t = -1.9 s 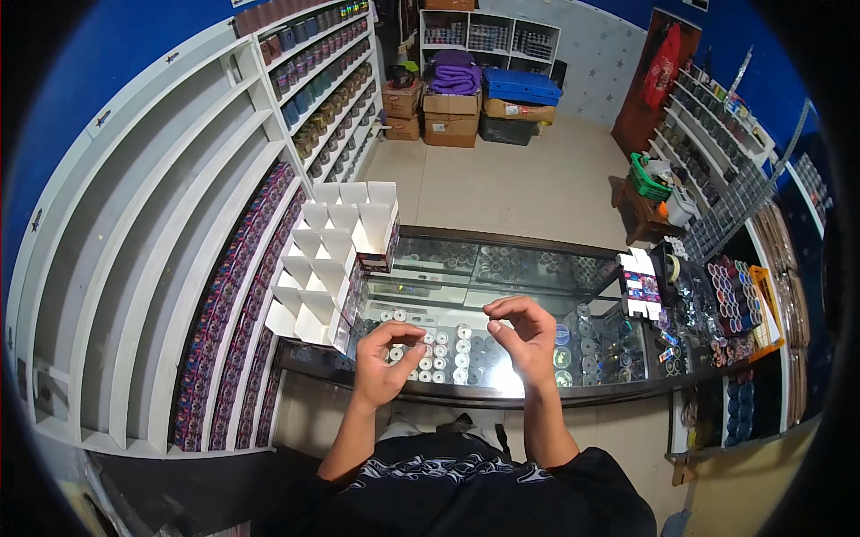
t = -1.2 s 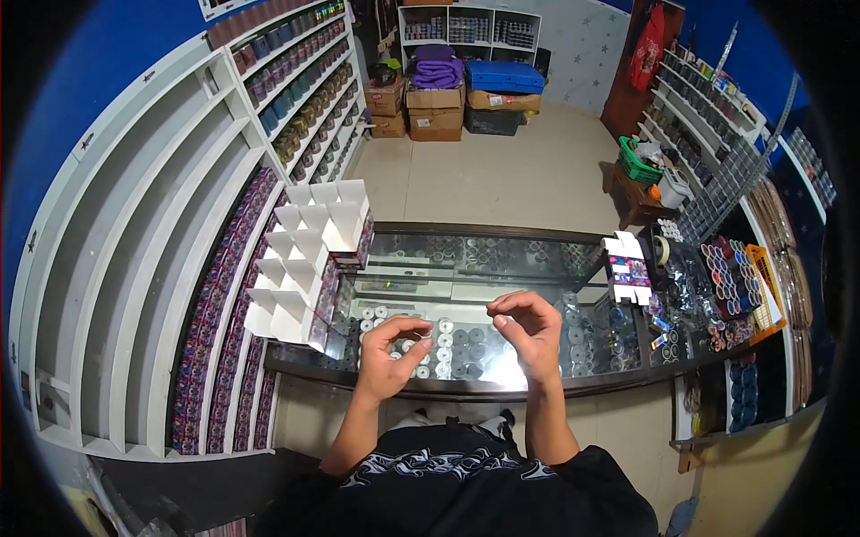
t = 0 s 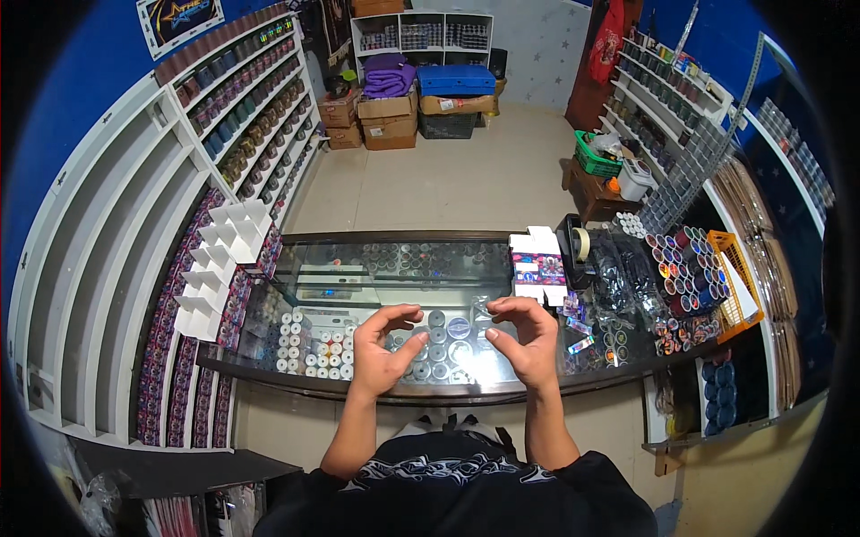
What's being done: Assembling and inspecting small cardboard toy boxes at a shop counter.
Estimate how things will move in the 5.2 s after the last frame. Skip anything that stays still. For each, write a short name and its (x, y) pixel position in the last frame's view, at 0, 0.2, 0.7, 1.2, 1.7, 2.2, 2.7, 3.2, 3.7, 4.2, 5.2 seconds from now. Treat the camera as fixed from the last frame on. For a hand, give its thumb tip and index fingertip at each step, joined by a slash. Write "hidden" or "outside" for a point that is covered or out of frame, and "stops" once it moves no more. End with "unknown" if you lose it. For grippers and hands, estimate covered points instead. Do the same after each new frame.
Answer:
right hand: (488, 330)/(495, 309) (486, 335)/(494, 306) (589, 305)/(593, 288) (624, 286)/(624, 282) (559, 293)/(557, 295) (556, 298)/(558, 294) (552, 303)/(554, 295) (555, 295)/(554, 290) (556, 290)/(555, 293) (556, 287)/(554, 293) (563, 291)/(560, 294)

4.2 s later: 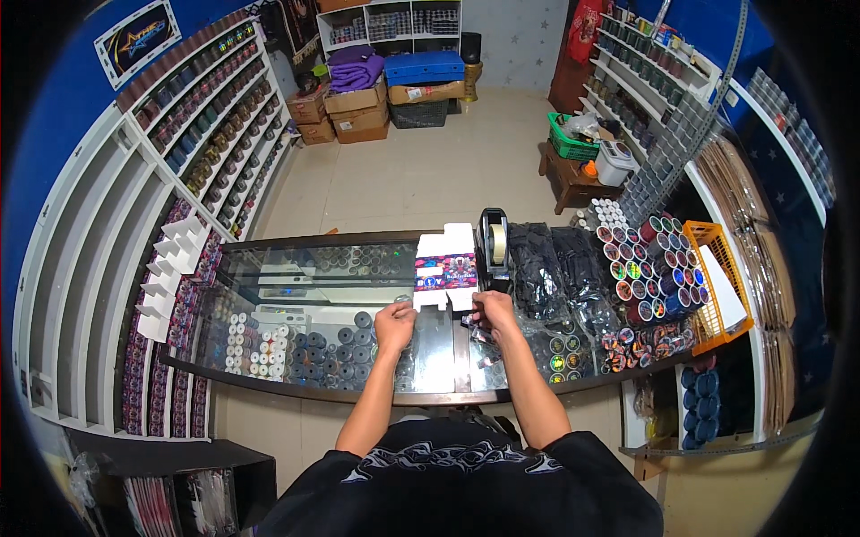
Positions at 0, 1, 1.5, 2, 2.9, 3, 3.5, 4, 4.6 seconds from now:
flat colorful skull-print cardboard box: (446, 273) (454, 277) (450, 277) (457, 247) stops
left hand: (413, 310)/(409, 303) (413, 308)/(416, 308) (420, 312)/(420, 313) (419, 295)/(417, 293) (420, 288)/(420, 281) (420, 288)/(420, 281) (420, 291)/(419, 284) (409, 280)/(409, 274) (412, 281)/(410, 275)
right hand: (475, 291)/(474, 297) (485, 296)/(484, 298) (474, 302)/(477, 303) (482, 290)/(481, 286) (491, 282)/(489, 279) (491, 282)/(488, 278) (497, 275)/(495, 270) stops

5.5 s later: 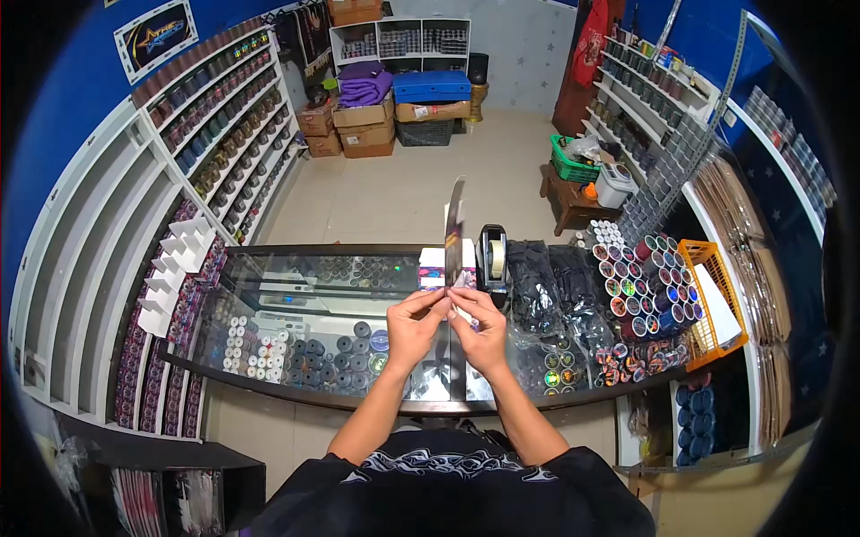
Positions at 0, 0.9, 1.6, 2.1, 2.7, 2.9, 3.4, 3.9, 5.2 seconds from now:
flat colorful skull-print cardboard box: (453, 248) (454, 256) (451, 257) (453, 262) (464, 273) (467, 275) (479, 275) (479, 276) (478, 284)
left hand: (446, 301)/(446, 291) (412, 297)/(411, 285) (407, 298)/(405, 289) (409, 303)/(407, 294) (419, 305)/(417, 295) (424, 304)/(421, 294) (442, 312)/(438, 304) (449, 317)/(445, 307) (459, 327)/(452, 307)
right hand: (452, 311)/(452, 293) (497, 294)/(501, 280) (495, 298)/(498, 286) (493, 291)/(500, 274) (492, 285)/(507, 267) (492, 284)/(511, 268) (483, 284)/(520, 267) (496, 288)/(510, 280) (472, 309)/(489, 287)

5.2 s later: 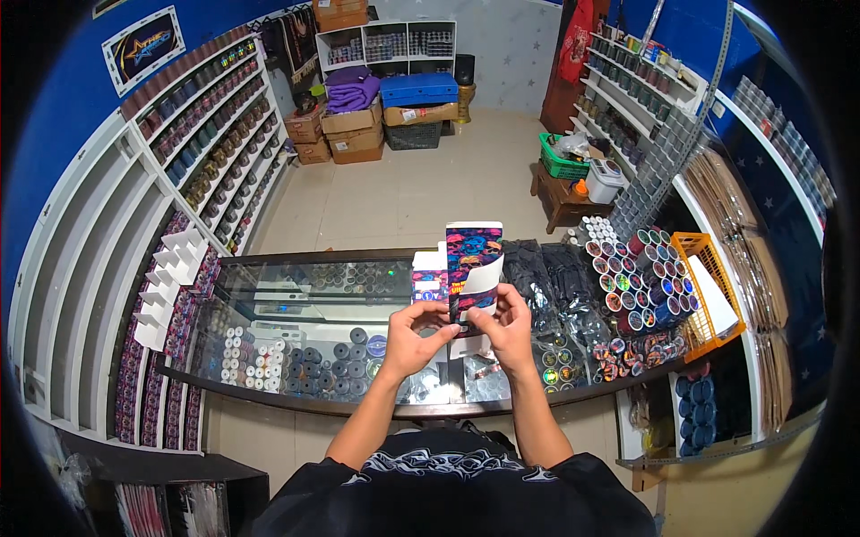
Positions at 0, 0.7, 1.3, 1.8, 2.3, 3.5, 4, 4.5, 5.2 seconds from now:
left hand: (456, 329)/(449, 309) (450, 314)/(449, 307) (450, 313)/(450, 308) (443, 311)/(443, 308) (443, 312)/(442, 308) (439, 311)/(439, 307) (437, 305)/(437, 303) stops
right hand: (469, 311)/(484, 289) (479, 304)/(482, 297) (484, 302)/(486, 301) (485, 295)/(484, 293) (486, 294)/(485, 289) (483, 299)/(482, 299) (483, 304)/(479, 301) stops

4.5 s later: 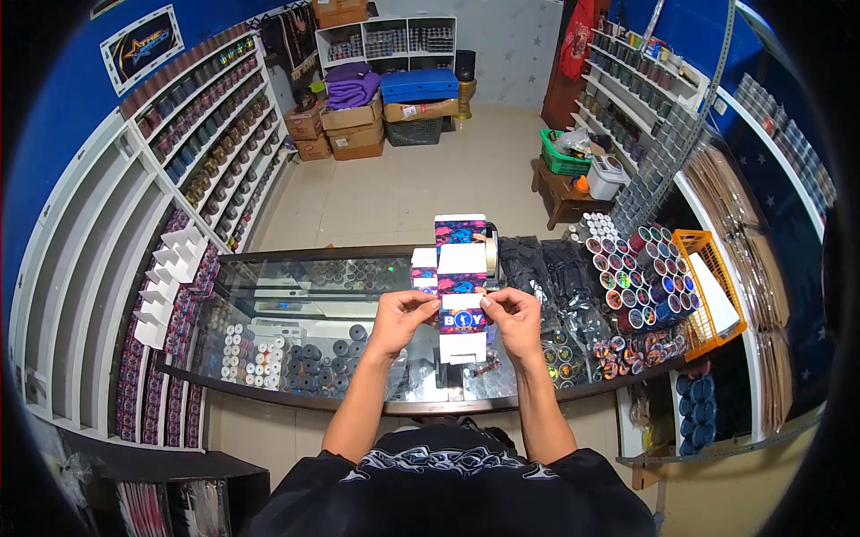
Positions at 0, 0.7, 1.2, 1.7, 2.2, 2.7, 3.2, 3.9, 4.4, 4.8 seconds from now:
flat colorful skull-print cardboard box: (462, 286) (460, 281) (454, 272) (452, 270) (463, 270) (460, 271) (457, 272) (460, 279) (458, 286) (450, 278)
right hand: (481, 301)/(481, 301) (477, 304)/(477, 304) (475, 307)/(473, 305) (476, 309)/(474, 303) (478, 309)/(479, 306) (479, 296)/(479, 292) (477, 292)/(475, 292) (477, 288)/(476, 285) stops

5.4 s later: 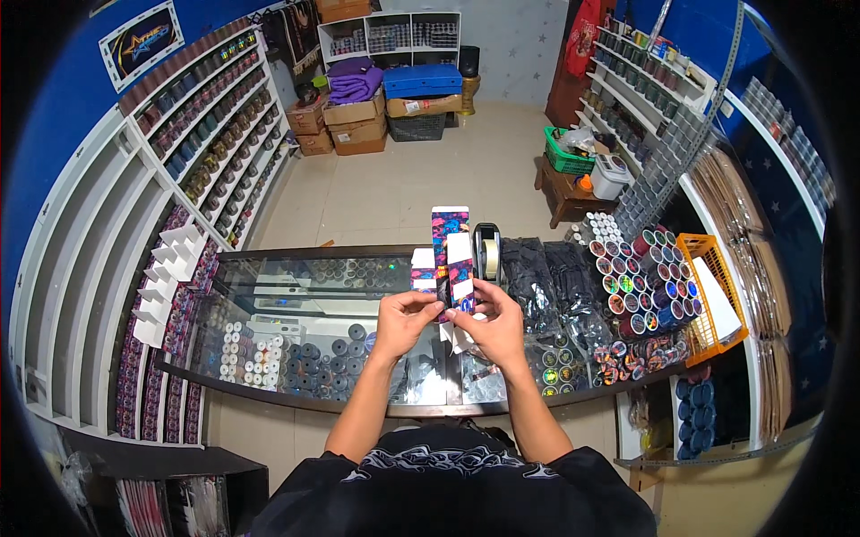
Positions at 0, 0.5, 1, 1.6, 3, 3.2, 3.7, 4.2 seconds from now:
flat colorful skull-print cardboard box: (454, 281) (467, 281) (471, 283) (465, 298) (452, 298) (447, 308) (453, 306) (457, 301)
left hand: (440, 306)/(439, 300) (423, 302)/(422, 296) (421, 299)/(417, 281) (451, 315)/(452, 295) (433, 305)/(430, 303) (432, 300)/(431, 301) (443, 315)/(439, 320) (441, 317)/(438, 325)
right hand: (454, 312)/(472, 280) (503, 301)/(488, 284) (503, 294)/(489, 281) (472, 300)/(466, 288) (471, 304)/(470, 303) (469, 309)/(469, 308) (472, 297)/(469, 303) (471, 308)/(473, 308)

